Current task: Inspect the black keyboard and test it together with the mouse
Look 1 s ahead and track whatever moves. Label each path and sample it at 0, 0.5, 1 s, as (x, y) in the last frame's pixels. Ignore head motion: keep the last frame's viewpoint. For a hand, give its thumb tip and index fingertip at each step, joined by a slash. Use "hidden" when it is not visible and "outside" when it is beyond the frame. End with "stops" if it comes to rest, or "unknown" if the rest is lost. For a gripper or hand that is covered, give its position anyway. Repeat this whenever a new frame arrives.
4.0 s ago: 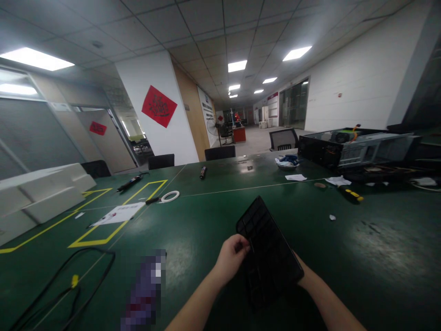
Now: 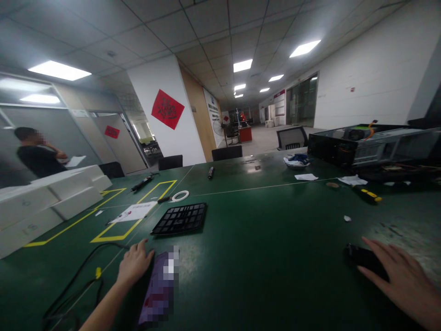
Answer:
black computer mouse: (365, 261) (337, 239) (278, 240)
right hand: (361, 266)/(361, 242) (336, 247)/(327, 230) (281, 249)/(274, 232)

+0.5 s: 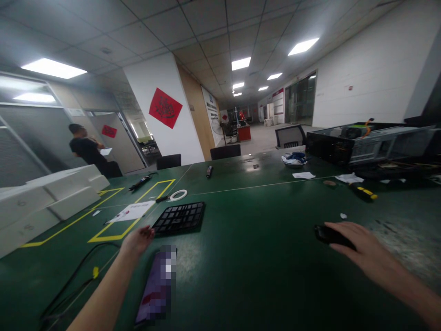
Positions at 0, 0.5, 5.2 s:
black keyboard: (179, 218) (180, 218) (235, 221)
black computer mouse: (333, 237) (275, 239) (270, 250)
right hand: (332, 246)/(324, 228) (278, 248)/(272, 231) (269, 260)/(261, 243)

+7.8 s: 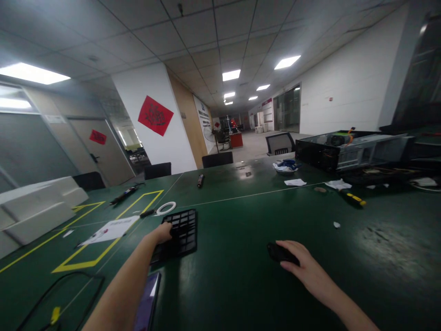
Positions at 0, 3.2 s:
black keyboard: (176, 235) (279, 273)
left hand: (173, 234)/(175, 231) (255, 266)/(257, 260)

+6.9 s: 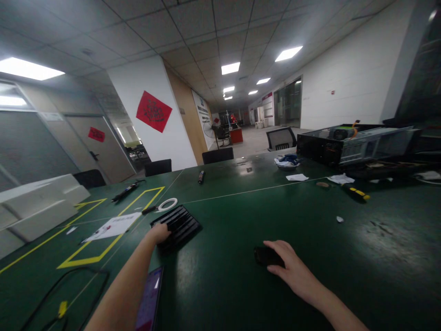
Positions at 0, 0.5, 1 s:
black keyboard: hidden (254, 241) (276, 263)
black computer mouse: (269, 257) (278, 256) hidden
right hand: (273, 266)/(265, 243) (273, 264)/(267, 243) (275, 254)/(270, 255)

